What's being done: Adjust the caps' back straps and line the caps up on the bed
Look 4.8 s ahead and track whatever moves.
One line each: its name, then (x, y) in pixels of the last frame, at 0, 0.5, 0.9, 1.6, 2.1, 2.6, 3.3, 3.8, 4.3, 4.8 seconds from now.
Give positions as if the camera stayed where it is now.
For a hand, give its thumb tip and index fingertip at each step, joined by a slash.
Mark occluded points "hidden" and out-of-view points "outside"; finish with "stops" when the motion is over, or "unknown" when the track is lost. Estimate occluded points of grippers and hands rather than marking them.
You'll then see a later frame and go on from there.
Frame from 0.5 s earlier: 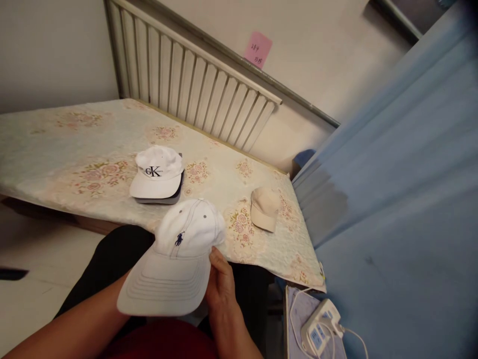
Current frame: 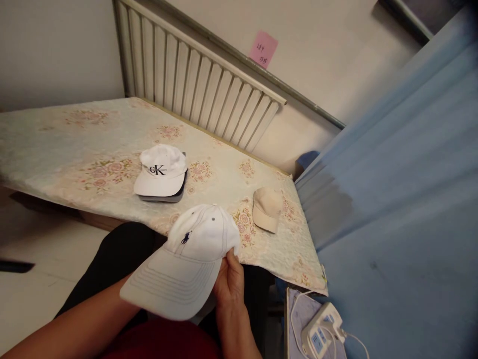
white cap with polo player logo: (189, 255) (211, 261) (215, 265) (216, 268) (215, 268) (213, 270) (212, 272) (210, 273) stops
right hand: (229, 247)/(227, 238) (239, 243)/(236, 235) (240, 247)/(235, 238) (243, 247)/(234, 240) (242, 248)/(234, 241) (240, 248)/(233, 241) (238, 251)/(232, 246) (237, 252)/(232, 246) (236, 256)/(231, 248) (234, 255)/(229, 251)

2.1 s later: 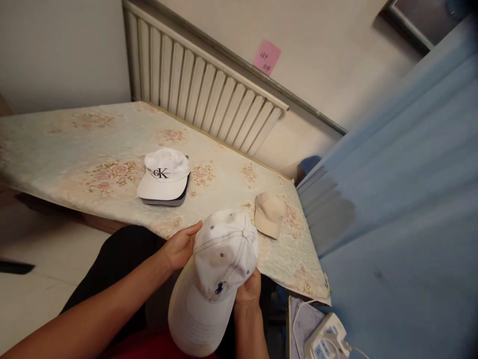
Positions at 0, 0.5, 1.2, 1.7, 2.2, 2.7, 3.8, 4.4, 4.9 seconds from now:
white cap with polo player logo: (217, 274) (215, 276) (213, 278) (212, 279) (211, 281) (209, 282) (220, 237) (221, 220) (227, 219)
left hand: (206, 225)/(220, 227) (206, 228)/(219, 230) (205, 230)/(217, 233) (204, 231)/(216, 234) (204, 232)/(216, 235) (203, 233)/(216, 235) (219, 205)/(228, 209) (215, 194)/(223, 196) (216, 196)/(225, 200)
right hand: (244, 254)/(236, 246) (242, 254)/(235, 247) (240, 257)/(234, 252) (239, 258)/(234, 252) (237, 262)/(233, 253) (236, 261)/(231, 257) (239, 227)/(234, 224) unknown

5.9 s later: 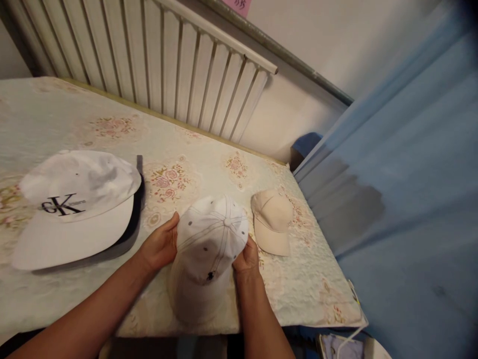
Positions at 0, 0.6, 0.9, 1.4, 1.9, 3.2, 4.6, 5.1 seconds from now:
white cap with polo player logo: (208, 254) (205, 255) (208, 260) (215, 256) (217, 255) (217, 274) (223, 289) (219, 283)
left hand: (184, 215)/(205, 218) (185, 217)/(200, 215) (187, 223)/(202, 221) (194, 242)/(207, 228) (193, 265)/(210, 231) (199, 253)/(207, 247) (208, 273)/(211, 269) (205, 265)/(210, 257)
right hand: (241, 228)/(235, 222) (231, 230)/(231, 226) (231, 234)/(233, 223) unknown

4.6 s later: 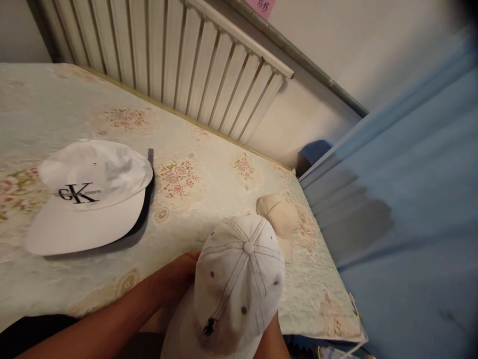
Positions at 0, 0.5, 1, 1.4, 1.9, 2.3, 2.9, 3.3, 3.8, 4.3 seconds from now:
white cap with polo player logo: (230, 291) (226, 285) (214, 250) (211, 240) (212, 241) (212, 241) (211, 243) (209, 244) (208, 244) (235, 192)
left hand: (216, 272)/(219, 269) (213, 264)/(219, 257) (202, 236)/(210, 226) (200, 230)/(207, 214) (197, 224)/(202, 214) (196, 220)/(207, 218) (196, 220)/(205, 216) (196, 220)/(204, 214) (198, 220)/(207, 215) (192, 219)/(196, 218)

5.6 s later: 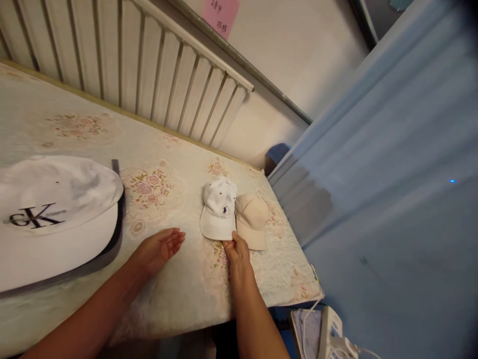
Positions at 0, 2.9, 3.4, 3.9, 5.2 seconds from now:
white cap with CK logo: (49, 217) (76, 193) (177, 244) (190, 255) (193, 254)
right hand: (232, 230)/(233, 227) (127, 214)/(133, 207) (206, 253)/(206, 244) (220, 252)/(220, 246) (218, 255)/(216, 243)

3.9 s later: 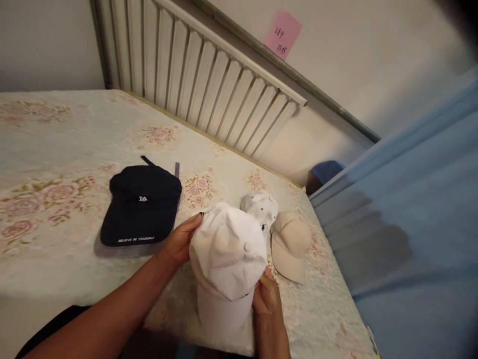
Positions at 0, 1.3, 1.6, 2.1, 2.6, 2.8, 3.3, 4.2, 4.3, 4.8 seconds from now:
white cap with CK logo: (227, 262) (231, 263) (230, 263) (221, 274) (192, 300) (201, 266) (202, 270) (204, 270) (204, 271) (213, 259)
left hand: (205, 218)/(211, 215) (211, 235)/(222, 237) (210, 233)/(222, 232) (205, 230)/(213, 234) unknown
right hand: (256, 268)/(255, 261) (254, 272)/(253, 257) (256, 274)/(252, 258) (242, 293)/(242, 270) (224, 261)/(220, 265) (226, 239)/(223, 240) (241, 296)/(235, 280) (223, 266)/(226, 272) (220, 267)/(222, 276) (226, 267)/(230, 280)

